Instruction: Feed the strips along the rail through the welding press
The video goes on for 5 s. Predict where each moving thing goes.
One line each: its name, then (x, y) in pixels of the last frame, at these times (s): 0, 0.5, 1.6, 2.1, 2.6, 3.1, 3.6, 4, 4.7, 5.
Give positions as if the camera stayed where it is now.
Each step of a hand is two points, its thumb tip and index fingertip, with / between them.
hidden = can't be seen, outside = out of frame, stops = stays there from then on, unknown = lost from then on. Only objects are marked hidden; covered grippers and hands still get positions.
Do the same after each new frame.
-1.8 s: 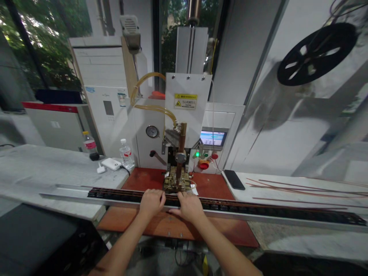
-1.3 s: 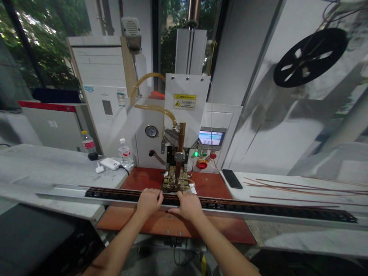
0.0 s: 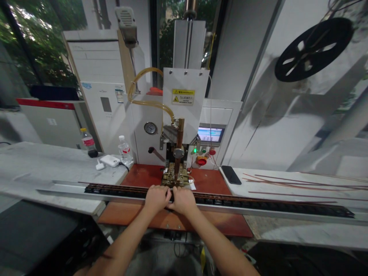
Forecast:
long metal rail with black holder and copper strips: (206, 201) (206, 201) (205, 201) (203, 201) (200, 202) stops
left hand: (169, 190)/(167, 194) (169, 191)/(166, 193) (165, 190)/(163, 192) (164, 190)/(162, 192) (162, 190)/(160, 191) (161, 190)/(159, 192) (161, 190)/(159, 192) (170, 191)/(167, 194) stops
right hand: (165, 203)/(175, 194) (166, 205)/(177, 194) (166, 206)/(176, 193) (166, 210)/(174, 192) (168, 206)/(177, 192) (171, 206)/(181, 194) (168, 205)/(179, 195) (168, 204)/(178, 194) (166, 202)/(174, 195) (167, 201)/(171, 192)

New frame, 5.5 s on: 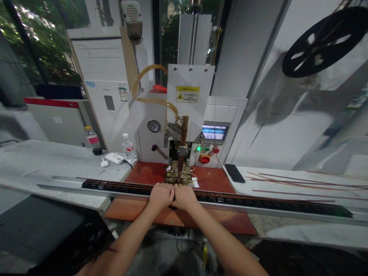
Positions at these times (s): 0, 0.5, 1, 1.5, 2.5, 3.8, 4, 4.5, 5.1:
right hand: (171, 198)/(176, 191) (170, 201)/(177, 191) (171, 202)/(179, 189) (172, 203)/(182, 191) (176, 206)/(184, 190) (187, 204)/(193, 189) (186, 206)/(190, 188) (170, 201)/(180, 191) (173, 199)/(180, 191)

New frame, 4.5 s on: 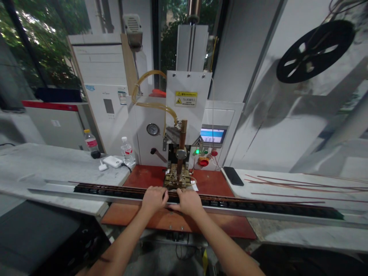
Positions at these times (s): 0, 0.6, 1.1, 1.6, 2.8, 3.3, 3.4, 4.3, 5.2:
left hand: (167, 192)/(166, 193) (175, 192)/(173, 195) (172, 191)/(169, 194) (170, 191)/(167, 193) (170, 191)/(167, 194) (170, 191)/(169, 191) stops
right hand: (169, 206)/(179, 195) (172, 203)/(179, 195) (175, 210)/(181, 194) (175, 210)/(180, 193) (177, 209)/(182, 194) (171, 207)/(179, 194) stops

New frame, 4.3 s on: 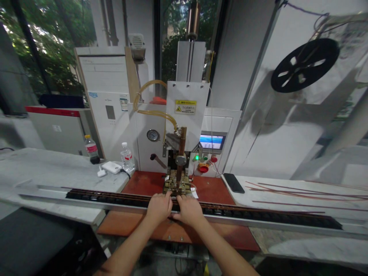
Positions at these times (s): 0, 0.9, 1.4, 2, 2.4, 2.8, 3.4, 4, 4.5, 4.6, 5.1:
left hand: (170, 199)/(170, 194) (167, 201)/(168, 196) (166, 200)/(166, 198) stops

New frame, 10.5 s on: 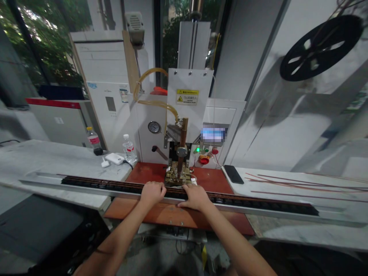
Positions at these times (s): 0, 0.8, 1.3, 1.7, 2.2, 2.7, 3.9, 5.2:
left hand: (164, 186)/(162, 189) (168, 188)/(169, 184) (172, 188)/(172, 186) (173, 188)/(171, 187) (172, 189)/(170, 189) (172, 189)/(170, 189) (169, 186)/(166, 188) (167, 186)/(165, 188)
right hand: (179, 206)/(184, 190) (167, 201)/(177, 190) (169, 199)/(176, 189) (170, 198)/(176, 190) (169, 200)/(176, 191) (169, 198)/(175, 190) (167, 201)/(176, 189) (169, 202)/(179, 191)

